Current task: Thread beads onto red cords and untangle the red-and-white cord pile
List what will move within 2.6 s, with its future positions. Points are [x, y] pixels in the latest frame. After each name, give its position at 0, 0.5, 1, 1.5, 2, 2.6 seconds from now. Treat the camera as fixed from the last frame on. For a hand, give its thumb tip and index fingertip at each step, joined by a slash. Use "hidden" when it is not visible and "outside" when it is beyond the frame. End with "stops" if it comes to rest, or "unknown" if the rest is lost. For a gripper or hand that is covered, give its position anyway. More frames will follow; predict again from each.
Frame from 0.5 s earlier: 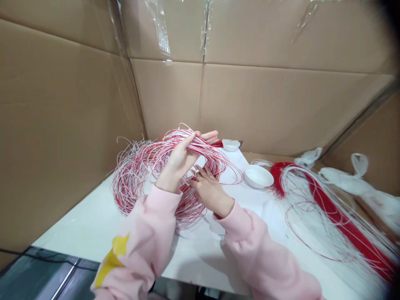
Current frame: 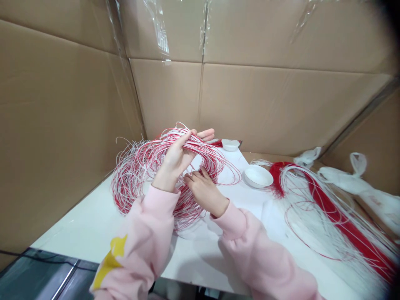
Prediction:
bundle of red-and-white cords: [191, 148] [193, 150] [180, 153] [179, 156] [176, 153] [201, 159]
left hand: [192, 131]/[196, 135] [198, 134]/[202, 137] [185, 141]/[191, 140] [184, 141]/[189, 146] [170, 131]/[178, 139] [206, 140]/[212, 146]
right hand: [191, 184]/[186, 182] [190, 192]/[191, 194] [187, 189]/[181, 192] unknown

